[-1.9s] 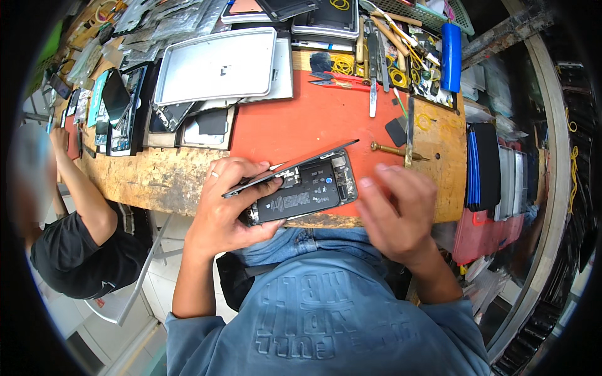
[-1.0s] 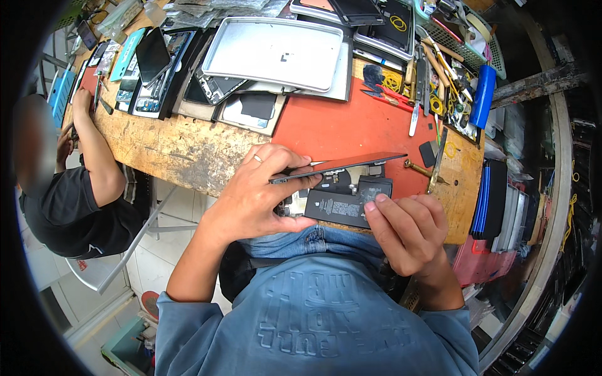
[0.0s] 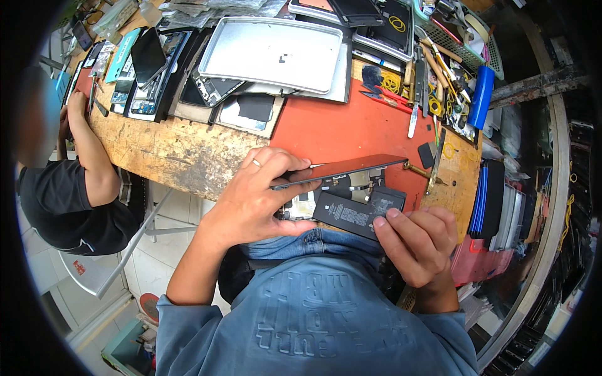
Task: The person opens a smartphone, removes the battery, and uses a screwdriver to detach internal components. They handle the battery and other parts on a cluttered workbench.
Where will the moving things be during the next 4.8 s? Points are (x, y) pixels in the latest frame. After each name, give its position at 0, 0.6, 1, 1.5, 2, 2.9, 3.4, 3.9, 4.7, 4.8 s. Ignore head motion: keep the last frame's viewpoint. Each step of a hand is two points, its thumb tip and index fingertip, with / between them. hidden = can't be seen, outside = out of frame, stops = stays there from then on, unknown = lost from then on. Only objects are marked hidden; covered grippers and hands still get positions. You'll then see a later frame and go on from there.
opened black smartphone: (334, 187) (332, 189) (332, 192) (330, 189) (325, 178) (324, 185) (339, 185) stops
black L-shaped phone battery: (357, 214) (368, 219) (417, 229) (458, 178) (426, 163) (400, 181) (419, 129) outside hidden hidden
left hand: (303, 225)/(310, 184) (305, 226)/(309, 185) (304, 224)/(312, 185) (301, 227)/(307, 180) (263, 192)/(280, 180) (278, 216)/(277, 175) (334, 160)/(352, 135) unknown
right hand: (387, 233)/(380, 224) (394, 240)/(387, 232) (439, 244)/(443, 239) (462, 202)/(473, 183) (450, 182)/(444, 170) (404, 218)/(444, 185) (441, 163)/(459, 150) unknown

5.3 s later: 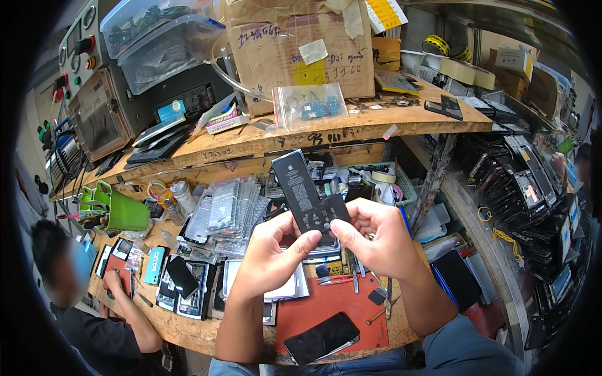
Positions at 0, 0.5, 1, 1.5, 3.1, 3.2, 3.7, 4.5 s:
black L-shaped phone battery: (309, 198) (310, 196) (311, 198) (309, 195) (312, 193) (329, 195) (353, 281) (351, 284)
blue electric screwdriver: (404, 219) (404, 219) (404, 219) (404, 219) (404, 219) (404, 219) (404, 219) (429, 248)
left hand: (318, 238)/(320, 227) (319, 231)/(321, 221) (319, 229)/(323, 223) (310, 232)/(318, 225) (326, 230)/(326, 220) (335, 236)/(336, 228) (295, 331)/(285, 318) (289, 351)/(291, 337)
right hand: (334, 226)/(332, 225) (331, 224)/(325, 230) (334, 227)/(329, 227) (336, 227)/(333, 224) (339, 227)/(344, 230) (346, 231)/(350, 231) (369, 290)/(371, 293) (414, 249)/(415, 231)

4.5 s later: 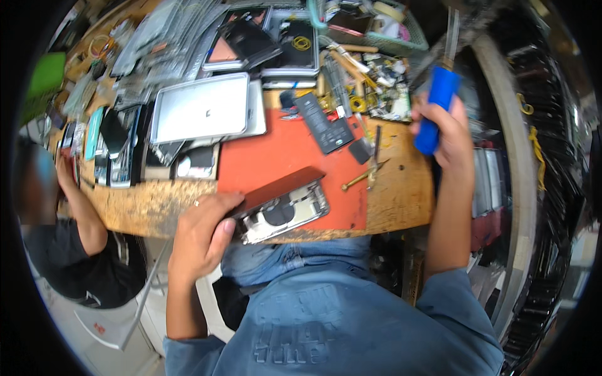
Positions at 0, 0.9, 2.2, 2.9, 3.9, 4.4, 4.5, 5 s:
blue electric screwdriver: (436, 108) (367, 265) (352, 285) (353, 290) (350, 278) (345, 279) stops
left hand: (233, 222)/(237, 199) (230, 213)/(233, 194) (266, 250)/(257, 210) (270, 248)/(257, 217) stops
right hand: (419, 100)/(420, 81) (362, 260)/(339, 243) (344, 270)/(321, 263) (345, 273)/(323, 267) (344, 269)/(319, 258) (340, 269)/(316, 258) stops

